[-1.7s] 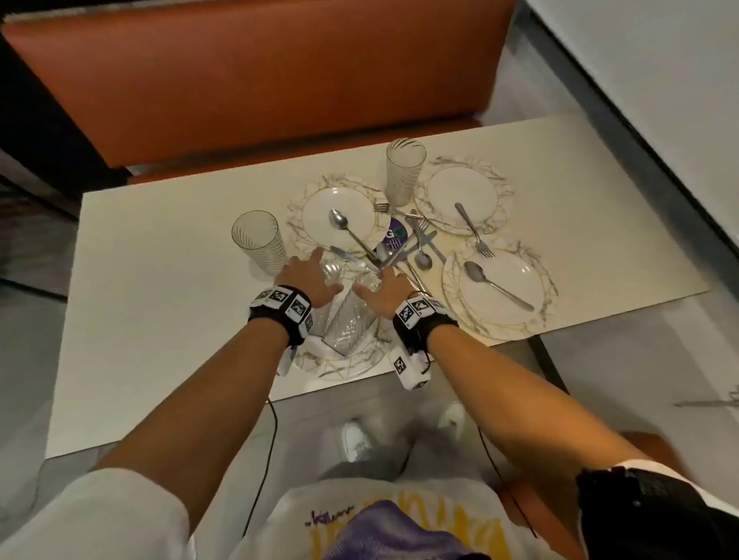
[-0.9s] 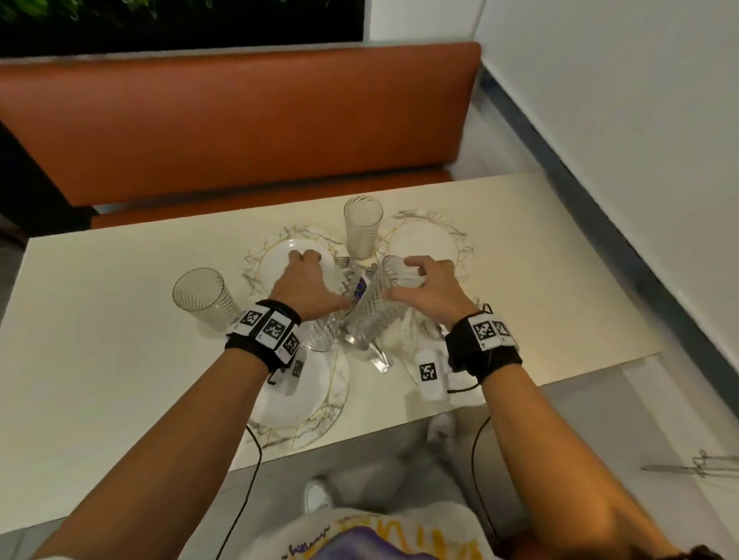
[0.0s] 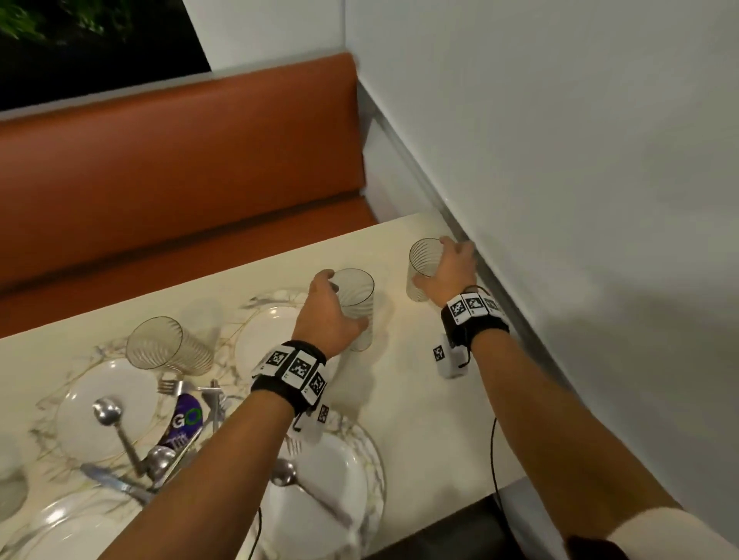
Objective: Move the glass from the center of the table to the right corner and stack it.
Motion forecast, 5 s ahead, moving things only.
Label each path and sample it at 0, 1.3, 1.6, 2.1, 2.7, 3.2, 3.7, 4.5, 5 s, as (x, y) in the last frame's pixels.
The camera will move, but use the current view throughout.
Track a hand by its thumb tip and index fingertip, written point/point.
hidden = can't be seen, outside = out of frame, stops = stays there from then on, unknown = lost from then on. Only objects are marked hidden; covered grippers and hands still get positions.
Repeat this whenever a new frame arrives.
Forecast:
ribbed clear glass: (354, 306) (400, 249) stops
ribbed clear glass: (425, 268) (442, 237) stops
ribbed clear glass: (169, 346) (169, 346) (169, 346) (167, 347) (156, 344) (162, 355) (388, 315) (454, 305) (460, 277)
ribbed clear glass: (9, 485) (9, 485) (9, 485) (9, 485) outside (4, 402) (331, 306) (405, 314) (415, 282)
left hand: (367, 321)/(331, 273) (402, 277)/(368, 228) (316, 291)/(314, 275) (60, 390)/(69, 377) outside outside (342, 331)/(309, 277) (430, 332)/(385, 302) (437, 297)/(398, 271)
right hand: (414, 278)/(443, 243) (447, 247)/(465, 204) (363, 264)/(363, 232) (141, 373)/(136, 337) (129, 386)/(107, 351) (127, 392)/(113, 346) (370, 328)/(395, 283) (439, 310)/(477, 280) (444, 281)/(478, 257)

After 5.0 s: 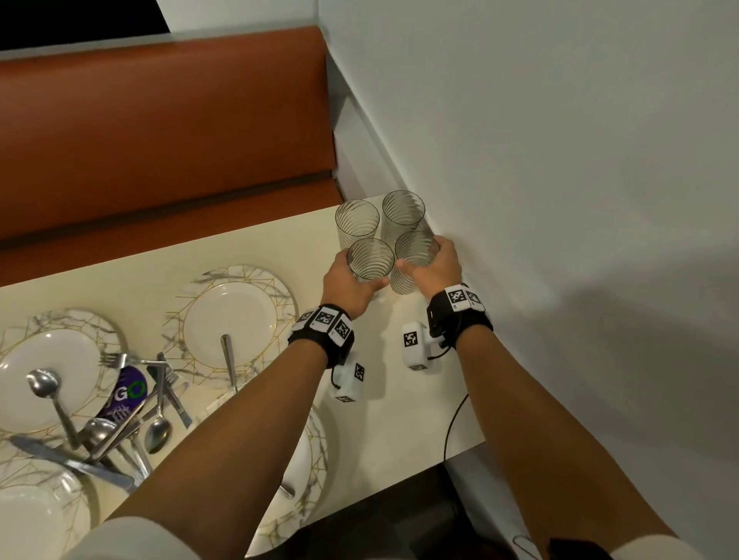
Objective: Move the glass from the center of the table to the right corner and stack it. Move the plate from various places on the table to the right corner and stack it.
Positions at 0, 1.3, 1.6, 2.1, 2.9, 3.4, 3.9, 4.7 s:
large marble-patterned plate: (283, 468) (283, 468) (263, 454) (268, 453) (269, 444) (207, 377) (130, 345) (115, 323)
small marble-patterned plate: (230, 324) (230, 324) (230, 324) (230, 324) (230, 324) (229, 326) (229, 327) (253, 297)
metal spoon: (253, 463) (253, 463) (253, 463) (245, 449) (162, 410) hidden hidden hidden
metal fork: (230, 363) (230, 363) (230, 363) (230, 363) (170, 376) (178, 393) (185, 410) (185, 410)
left hand: (386, 278)/(350, 251) (188, 440)/(193, 431) (179, 474)/(188, 434) (191, 442)/(192, 426) (189, 466)/(189, 445) (129, 401)/(153, 402) (17, 361)/(23, 372) outside/(21, 338)
right hand: (394, 261)/(431, 240) (278, 424)/(278, 410) (296, 444)/(309, 411) (300, 429)/(311, 400) (290, 404)/(299, 376) (246, 375)/(259, 355) (255, 326)/(243, 320) (286, 261)/(287, 258)

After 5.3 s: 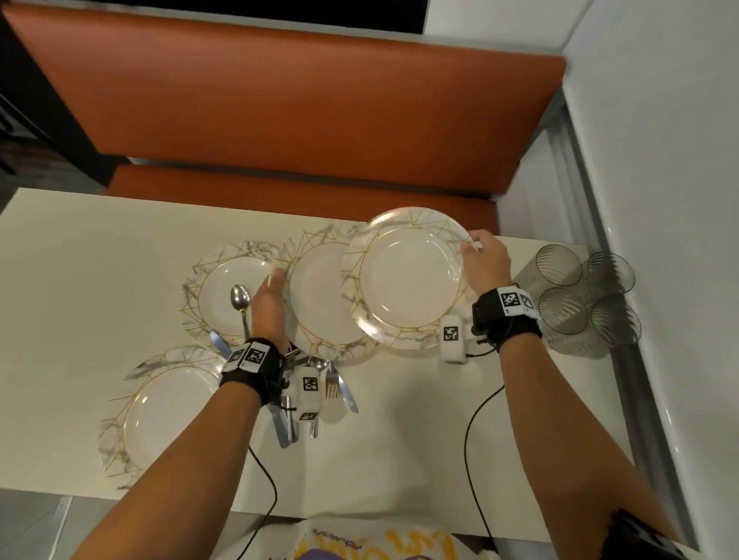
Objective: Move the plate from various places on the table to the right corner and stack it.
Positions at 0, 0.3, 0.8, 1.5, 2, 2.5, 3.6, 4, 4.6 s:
large marble-patterned plate: (327, 291) (346, 311) (244, 275) (132, 264) (126, 262) (128, 263) (227, 323) hidden hidden
small marble-patterned plate: (410, 277) (354, 293) (249, 268) (142, 261) (137, 261) (139, 260) hidden hidden hidden
small marble-patterned plate: (237, 294) (237, 294) (244, 294) (253, 294) (249, 267) (264, 229) (232, 313) (207, 325) (107, 333)
left hand: (282, 268)/(288, 269) (280, 292)/(287, 291) (200, 270)/(171, 259) (77, 261)/(49, 250) (73, 261)/(46, 250) (75, 260)/(50, 249) (147, 292)/(157, 280) (153, 326)/(124, 308) (45, 328)/(18, 308)
right hand: (467, 243)/(462, 239) (419, 283)/(417, 270) (314, 262)/(321, 246) (280, 258)/(290, 249) (277, 235)/(276, 222) (308, 191)/(304, 181) (309, 301)/(315, 285) (281, 306)/(286, 288) (215, 398)/(238, 377)

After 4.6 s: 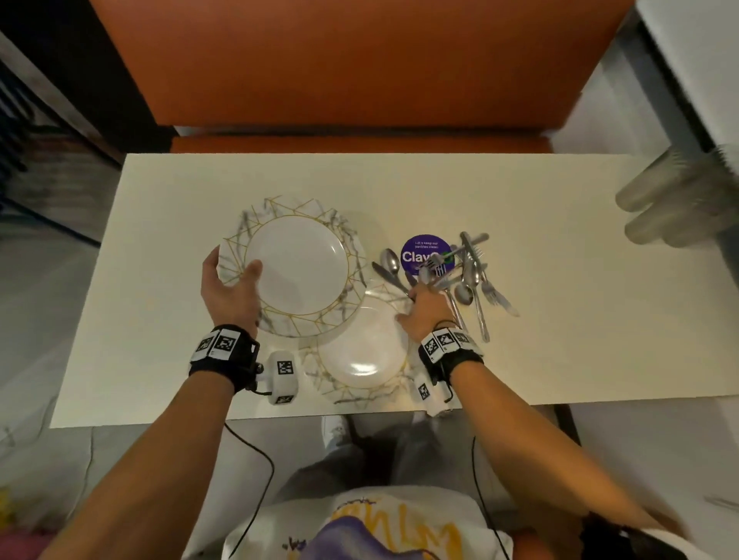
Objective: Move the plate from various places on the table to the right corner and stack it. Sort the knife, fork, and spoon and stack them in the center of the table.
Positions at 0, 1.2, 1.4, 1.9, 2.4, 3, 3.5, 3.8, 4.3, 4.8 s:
large marble-patterned plate: (363, 344) (372, 273) (363, 273) (407, 277) (541, 296) (615, 301) (653, 303) (666, 298) stops
left hand: (260, 259)/(226, 245) (288, 256)/(279, 236) (290, 253)/(293, 235) (363, 257)/(345, 233) (513, 270)/(496, 244) (600, 275)/(577, 255) (626, 278)/(613, 264) (601, 264)/(596, 261) (457, 259)/(460, 257) (387, 274)/(372, 265)
right hand: (398, 316)/(410, 297) (435, 261)/(434, 247) (428, 263)/(434, 244) (455, 275)/(481, 254) (592, 303)/(617, 293) (669, 312)/(688, 307) (704, 313)/(727, 308) (702, 297)/(717, 281) (518, 275)/(509, 272) (406, 286)/(410, 285)

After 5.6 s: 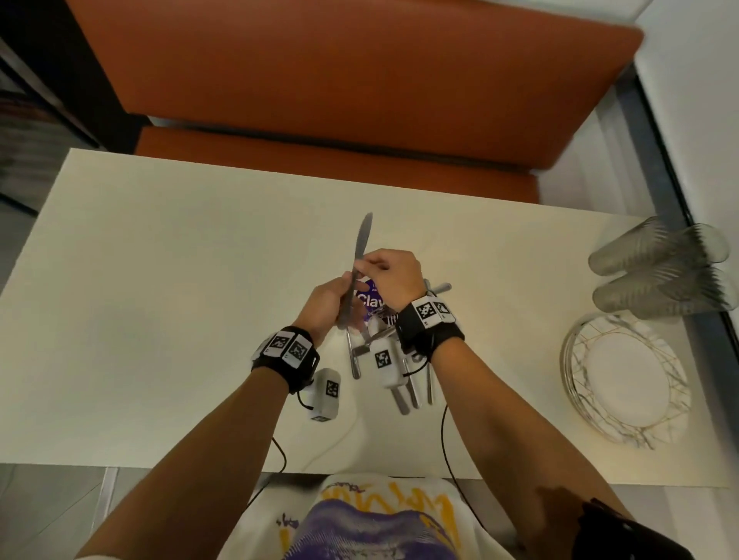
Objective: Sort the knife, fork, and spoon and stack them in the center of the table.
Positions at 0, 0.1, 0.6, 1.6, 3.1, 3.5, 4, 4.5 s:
table knife: (357, 263) (352, 259) (333, 278) (318, 276) (283, 261) (285, 261) (337, 257) (364, 284)
table knife: hidden hidden (383, 367) hidden (326, 261) (330, 255) (332, 260) (364, 283)
left hand: (347, 273)/(367, 293) (338, 279)/(356, 295) (318, 298)/(333, 303) (306, 298)/(320, 300) (276, 286)/(290, 286) (277, 288)/(292, 288) (327, 279)/(338, 283) (347, 298)/(369, 299)
right hand: (360, 262)/(359, 264) (366, 264)/(360, 267) (371, 332)/(374, 316) (361, 326)/(363, 313) (334, 275)/(344, 271) (339, 282)/(344, 283) (332, 270)/(336, 275) (385, 242)/(380, 239)

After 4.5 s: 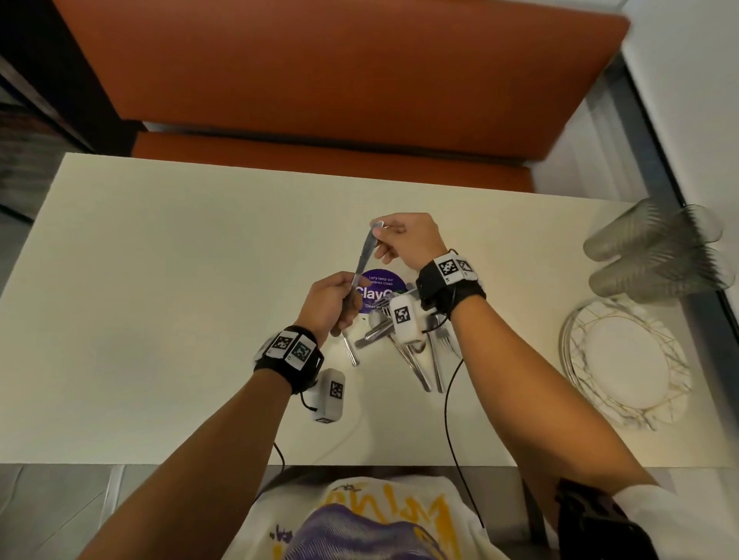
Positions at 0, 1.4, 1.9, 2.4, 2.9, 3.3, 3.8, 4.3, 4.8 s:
metal fork: hidden (452, 297) (472, 322) hidden hidden hidden hidden hidden hidden
table knife: (359, 272) (381, 272) (373, 275) (369, 281) (395, 285) (396, 283) (380, 277) (382, 268) (399, 280)
table knife: (359, 272) (382, 272) (373, 275) (369, 281) (395, 285) (396, 283) (381, 277) (382, 268) (400, 280)
table knife: (376, 334) (376, 334) (376, 334) (384, 332) (404, 318) (411, 320) (411, 304) (404, 301) (402, 282)
left hand: (343, 289)/(365, 289) (378, 289)/(383, 300) (367, 293)/(375, 302) (372, 302)/(369, 311) (400, 319)/(393, 312) (391, 316)/(387, 313) (385, 315)/(377, 312) (400, 306)/(389, 304) (387, 286)/(403, 300)
right hand: (378, 231)/(374, 229) (453, 313)/(455, 305) (416, 317)/(406, 319) (416, 322)/(414, 320) (420, 306)/(414, 309) (427, 314)/(428, 310) (437, 311)/(434, 301) (426, 296)/(419, 285) (425, 254)/(425, 257)

